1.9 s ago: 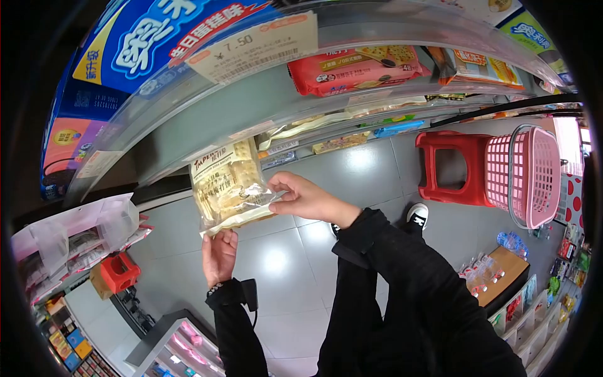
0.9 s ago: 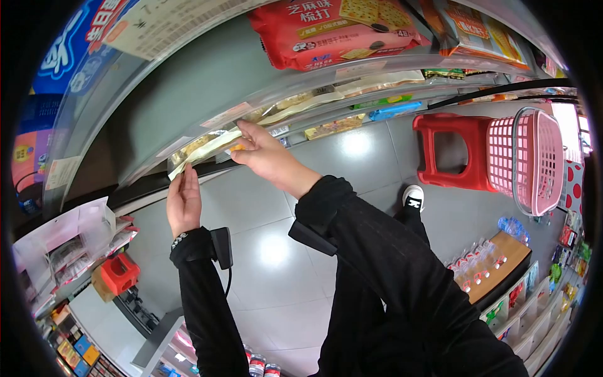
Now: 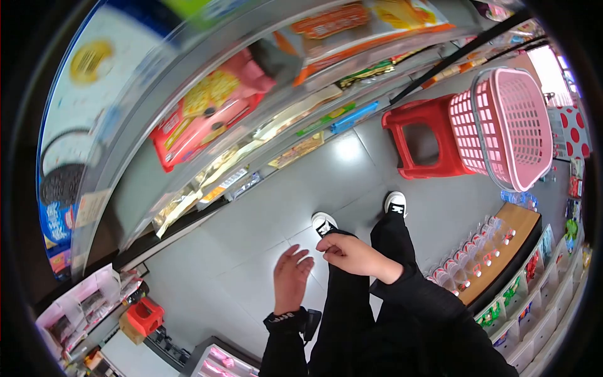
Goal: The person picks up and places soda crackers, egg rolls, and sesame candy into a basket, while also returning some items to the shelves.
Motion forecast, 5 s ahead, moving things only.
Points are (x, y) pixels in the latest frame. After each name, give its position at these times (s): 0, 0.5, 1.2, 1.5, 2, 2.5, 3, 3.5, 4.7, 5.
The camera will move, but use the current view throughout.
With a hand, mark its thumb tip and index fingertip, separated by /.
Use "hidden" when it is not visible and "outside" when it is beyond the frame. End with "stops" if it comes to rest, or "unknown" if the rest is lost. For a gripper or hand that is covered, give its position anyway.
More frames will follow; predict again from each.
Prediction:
green egg roll pack: (326, 119) (326, 119) (326, 119) (326, 119) (327, 117) (350, 151) (478, 170) (532, 134) (476, 112) (480, 111)
left hand: (295, 257)/(297, 248) (383, 250)/(383, 240) (365, 168)/(361, 164) (289, 130)/(281, 129) (305, 127)/(298, 121) (339, 171)/(327, 164) (478, 165)/(443, 148) (547, 143)/(533, 124) (486, 114)/(481, 116) (498, 113)/(493, 116)
right hand: (327, 255)/(321, 248) (418, 238)/(412, 228) (397, 151)/(393, 142) (367, 121)/(372, 108) (349, 109)/(354, 91) (385, 140)/(389, 131) (528, 187)/(533, 158) (559, 146)/(552, 134) (499, 118)/(495, 112) (503, 116)/(502, 109)

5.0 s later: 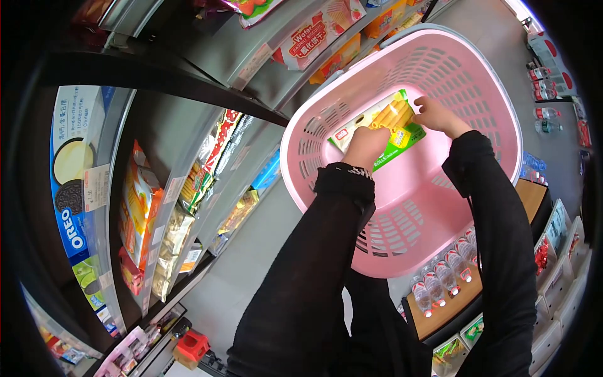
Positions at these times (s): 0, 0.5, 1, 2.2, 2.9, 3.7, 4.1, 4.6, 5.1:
green egg roll pack: (379, 127) (383, 140) stops
green egg roll pack: hidden hidden hidden (213, 192) (263, 269) (410, 127) (389, 116) (387, 122) (396, 125)
left hand: (383, 136)/(382, 140) (287, 255)/(297, 242) (217, 234)/(219, 229) (199, 212)/(193, 210) (244, 302)/(239, 294) (371, 208)/(374, 177) (383, 149)/(377, 150) (399, 174)/(390, 174) (289, 305)/(295, 292)
right hand: (416, 120)/(418, 103) (363, 293)/(352, 275) (247, 219)/(247, 207) (219, 182)/(224, 174) (282, 293)/(282, 275) (479, 143)/(472, 132) (436, 124)/(432, 118) (438, 131)/(437, 109) (342, 324)/(327, 307)

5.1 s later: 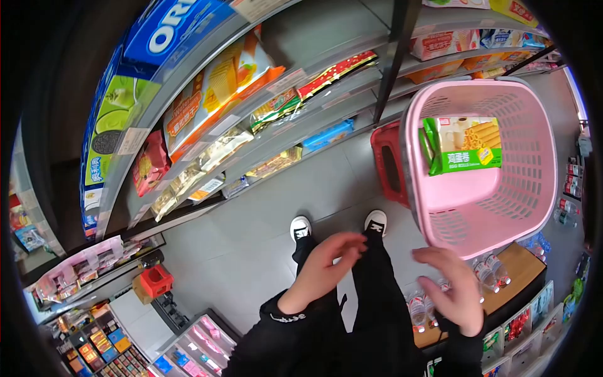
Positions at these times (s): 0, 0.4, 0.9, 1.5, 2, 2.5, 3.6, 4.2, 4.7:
white scallion egg roll pack: (207, 188) (207, 188) (207, 188) (201, 191) (225, 228) (288, 226) (471, 139) (449, 145) (449, 145)
left hand: (358, 256)/(367, 243) (247, 253)/(254, 245) (195, 215)/(195, 211) (192, 199)/(190, 195) (217, 249)/(216, 240) (250, 280)/(244, 245) (477, 162)/(475, 158) (303, 235)/(314, 223) (204, 225)/(207, 221)
right hand: (425, 281)/(424, 256) (304, 259)/(302, 249) (234, 218)/(236, 211) (209, 193)/(209, 183) (240, 228)/(241, 224) (344, 252)/(349, 240) (508, 149)/(511, 136) (387, 263)/(382, 244) (245, 225)/(244, 215)

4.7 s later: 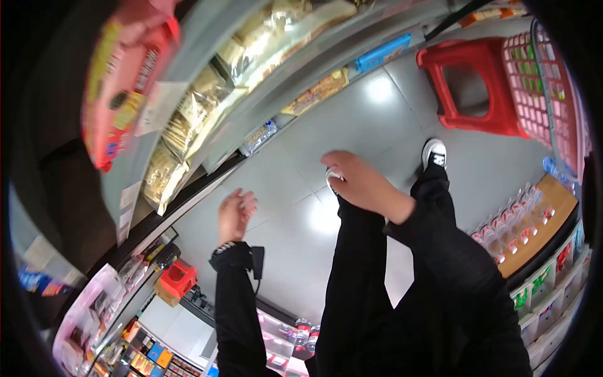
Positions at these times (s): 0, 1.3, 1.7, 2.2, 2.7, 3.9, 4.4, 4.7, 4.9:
white scallion egg roll pack: hidden (224, 143) (319, 145) (530, 121) hidden hidden hidden hidden hidden
left hand: (239, 197)/(242, 190) (200, 153)/(200, 148) (288, 183)/(285, 171) (494, 174)/(479, 143) unknown
right hand: (333, 176)/(326, 159) (247, 124)/(247, 115) (364, 157)/(365, 135) unknown

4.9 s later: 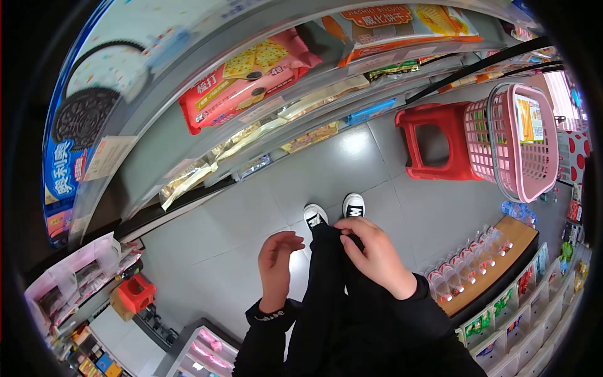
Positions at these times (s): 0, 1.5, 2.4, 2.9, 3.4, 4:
clear and blue sesame candy pack: (253, 167) (253, 167) (252, 157) (255, 163) (282, 203) (280, 191)
left hand: (286, 244)/(293, 235) (244, 205)/(247, 201) (236, 175)/(236, 174) (239, 176)/(242, 177) (263, 230)/(264, 231) (284, 237)/(284, 224)
right hand: (347, 239)/(343, 226) (293, 210)/(293, 207) (273, 169)/(276, 158) (270, 165)/(273, 162) (302, 210)/(303, 206) (320, 191)/(315, 185)

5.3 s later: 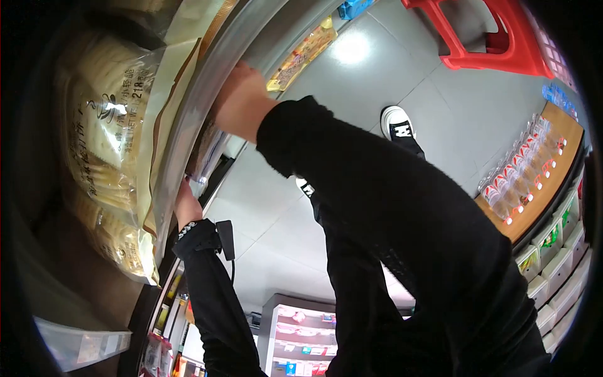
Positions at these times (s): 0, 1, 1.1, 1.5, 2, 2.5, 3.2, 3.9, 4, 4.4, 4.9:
clear and blue sesame candy pack: (205, 151) (205, 133) stops
yellow sachima snack pack: (302, 55) (302, 55) (302, 55) (302, 55) (296, 54) (305, 59) (320, 16) (273, 41) (276, 37) (263, 26) outside
left hand: (181, 174)/(179, 168) (261, 188)/(247, 173) (292, 172)/(282, 157) (319, 115)/(311, 107) (264, 81)/(258, 89) (281, 91)/(276, 90) (268, 119)/(241, 97) (194, 88)/(194, 84) (193, 93)/(192, 91) (210, 69)/(211, 59) (255, 80)/(239, 74)
right hand: (214, 95)/(215, 87) (368, 142)/(359, 109) (390, 135)/(381, 103) (429, 89)/(423, 66) (330, 35)/(337, 25) (344, 41)/(343, 33) outside outside outside outside outside

